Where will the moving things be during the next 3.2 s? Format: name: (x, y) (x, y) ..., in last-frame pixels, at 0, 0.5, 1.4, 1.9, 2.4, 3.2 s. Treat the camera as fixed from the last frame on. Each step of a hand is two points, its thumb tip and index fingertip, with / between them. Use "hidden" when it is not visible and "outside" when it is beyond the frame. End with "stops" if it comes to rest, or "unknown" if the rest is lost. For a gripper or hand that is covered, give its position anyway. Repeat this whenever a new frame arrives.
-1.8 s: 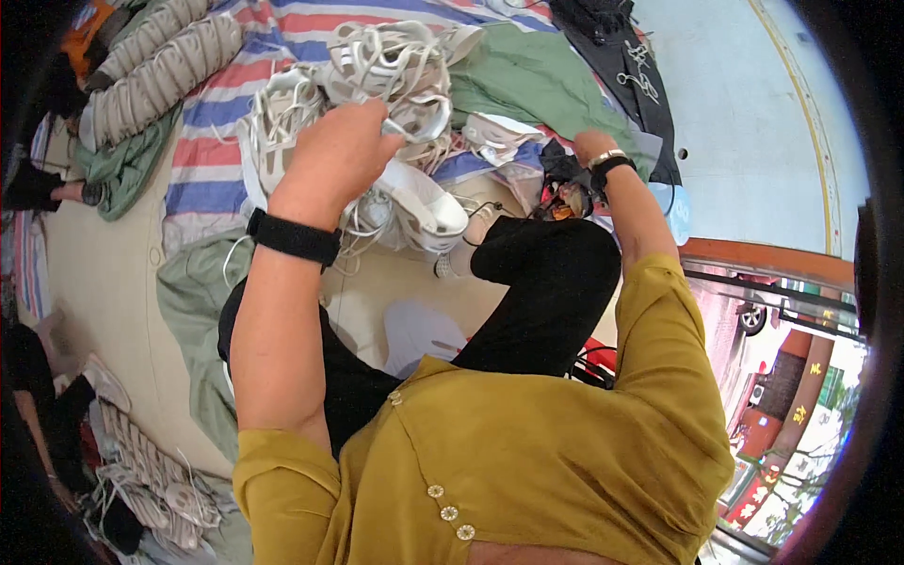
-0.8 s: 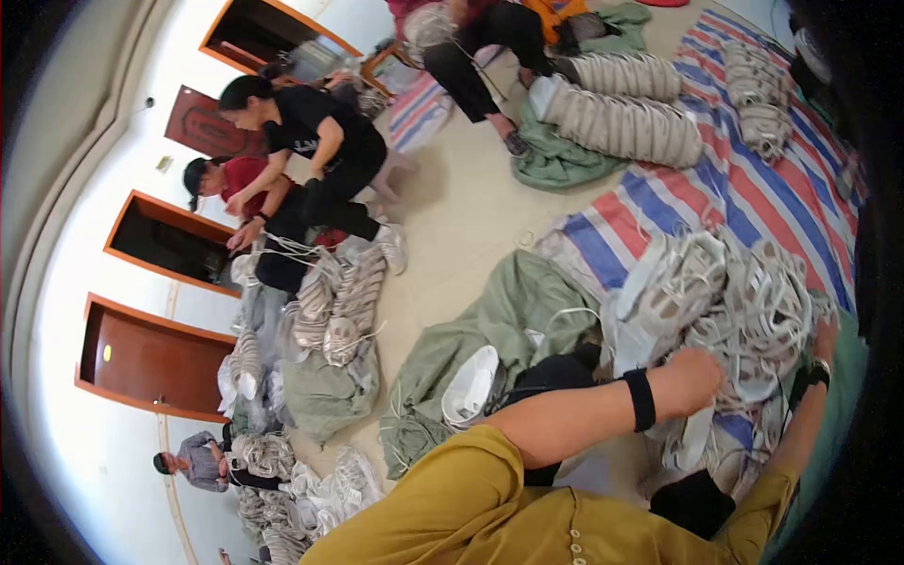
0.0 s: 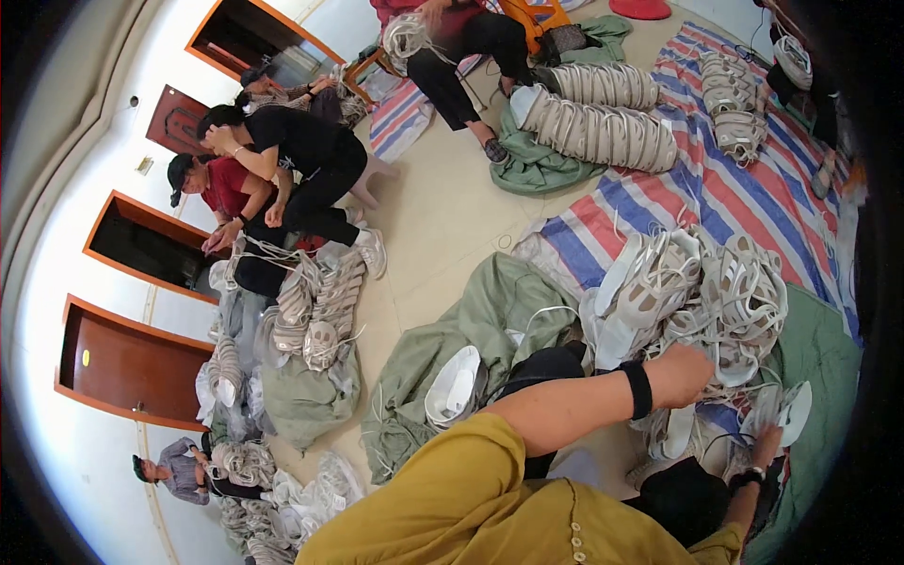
white and beige laced sneaker upper: (780, 412) (784, 406) (819, 403) (752, 337) (736, 296) (811, 370)
left hand: (691, 397)/(694, 377) (692, 399)/(696, 380) (705, 384)/(728, 334) (696, 368)/(704, 301) (687, 279)/(694, 291) (699, 296)/(714, 301)

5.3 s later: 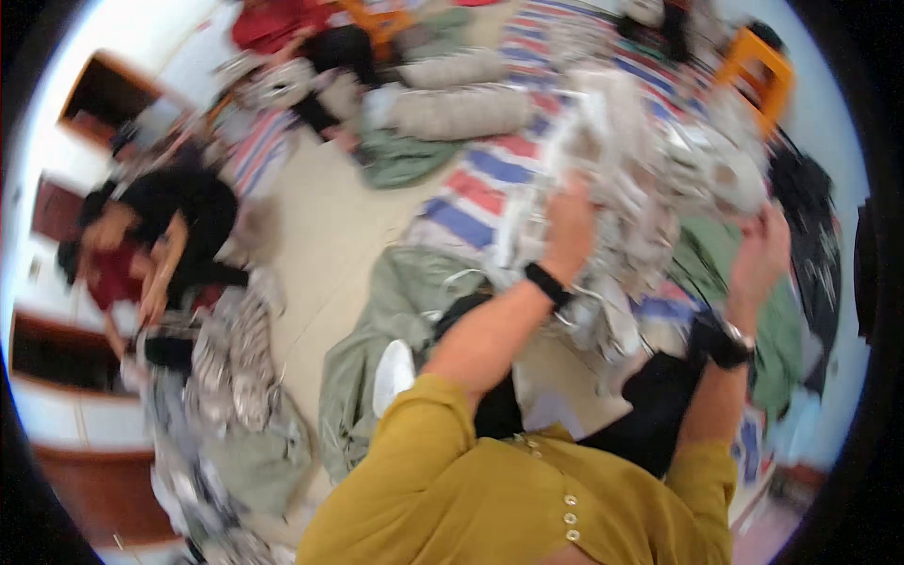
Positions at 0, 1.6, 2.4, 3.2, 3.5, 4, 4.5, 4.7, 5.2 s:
white and beige laced sneaker upper: (607, 138) (585, 161) (600, 156) (629, 211) (627, 209) (627, 214) (628, 223) stops
left hand: (592, 184)/(585, 190) (552, 174)/(566, 176) (579, 199)/(580, 202) (615, 219)/(605, 182) (605, 217)/(590, 192) (605, 217)/(600, 203) (605, 217)/(599, 205) (606, 213)/(603, 200) (599, 210)/(608, 203)
right hand: (758, 215)/(758, 207) (688, 188)/(684, 173) (622, 203)/(615, 184) (649, 196)/(640, 181) (644, 198)/(633, 186) (651, 203)/(635, 190) (645, 209)/(631, 191) stops

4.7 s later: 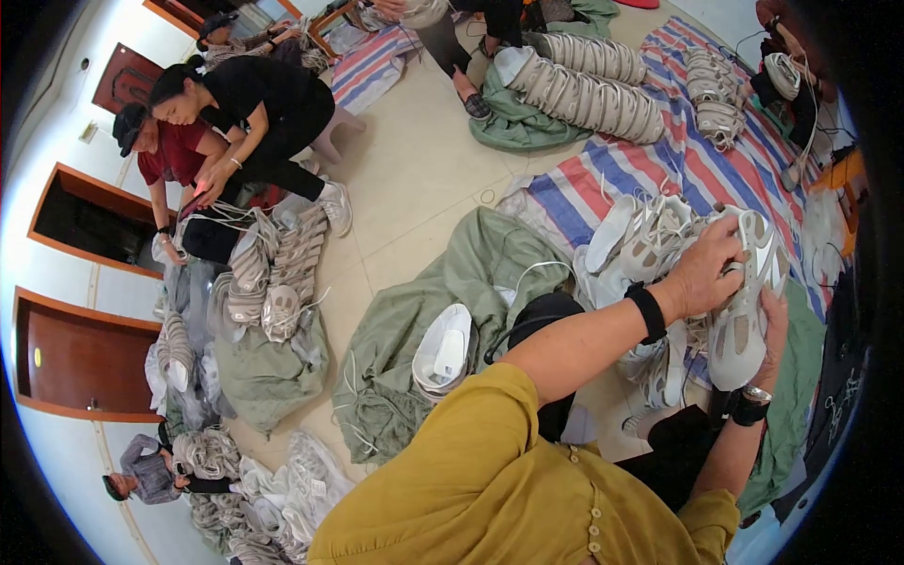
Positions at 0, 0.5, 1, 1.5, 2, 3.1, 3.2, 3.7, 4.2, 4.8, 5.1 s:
white and beige laced sneaker upper: (744, 294) (742, 298) (740, 291) (737, 292) (738, 296) (743, 302) (743, 302) (745, 302) (744, 290) (758, 297) (767, 288)
left hand: (733, 276)/(734, 262) (726, 269)/(732, 265) (727, 262)/(729, 255) (728, 271)/(724, 266) (739, 271)/(738, 267) (736, 270)/(741, 291) (735, 273)/(738, 292) (738, 279)/(732, 303) (727, 275)/(713, 273) (729, 268)/(715, 285) (727, 273)/(711, 285)
right hand: (765, 286)/(756, 266) (760, 286)/(753, 262) (760, 279)/(749, 263) (759, 278)/(747, 263) (762, 276)/(745, 264) (768, 287)/(758, 272) (766, 286)/(757, 272) (771, 286)/(760, 272) (779, 277)/(766, 261) (794, 283)/(780, 262) (803, 284)/(790, 260)

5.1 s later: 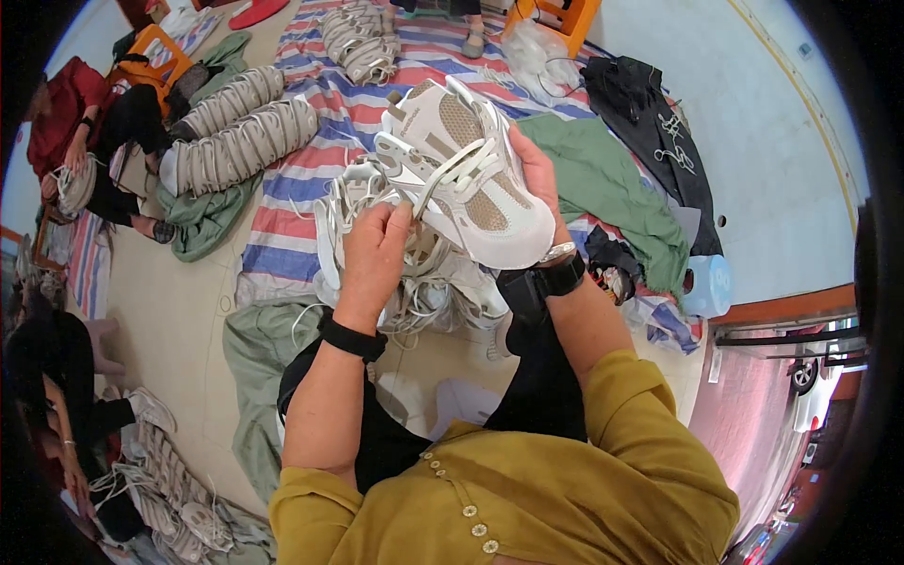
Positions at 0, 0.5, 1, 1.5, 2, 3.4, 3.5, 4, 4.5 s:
white and beige laced sneaker upper: (466, 172) (465, 170) (482, 157) (483, 163) (459, 162) (430, 155) stops
left hand: (406, 206)/(406, 226) (409, 204)/(417, 220) (422, 217)/(426, 224) (435, 214)/(446, 200) (393, 185)/(416, 189) (399, 201)/(399, 197) stops
right hand: (507, 128)/(475, 123) (514, 138)/(487, 136) (531, 124)/(488, 118) (537, 120)/(494, 115) (521, 128)/(480, 123) (493, 141)/(474, 138) stops

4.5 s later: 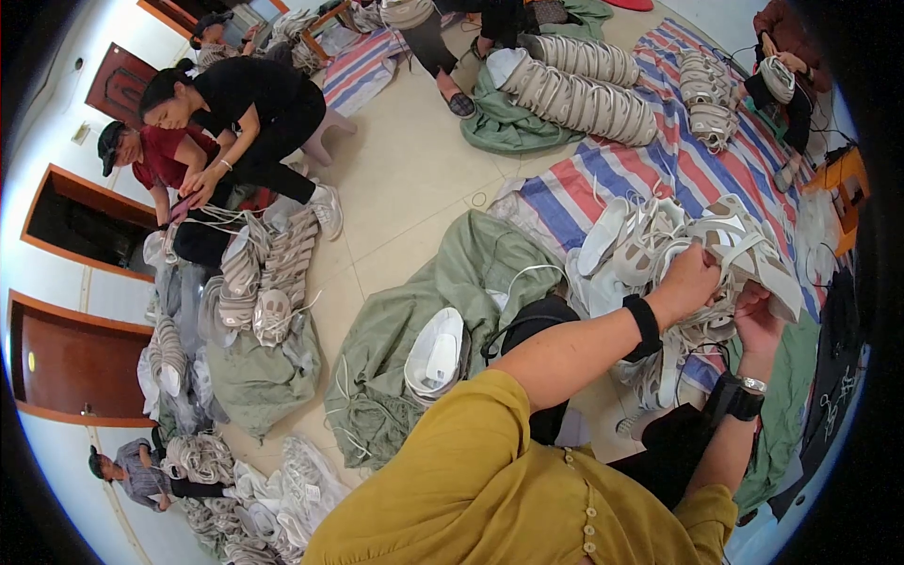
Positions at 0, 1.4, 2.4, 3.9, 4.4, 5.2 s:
left hand: (716, 268)/(712, 266) (715, 270)/(711, 262) (715, 268)/(712, 262) (723, 256)/(713, 248) stops
right hand: (780, 285)/(772, 274) (772, 286)/(762, 273) (772, 287)/(759, 271) stops

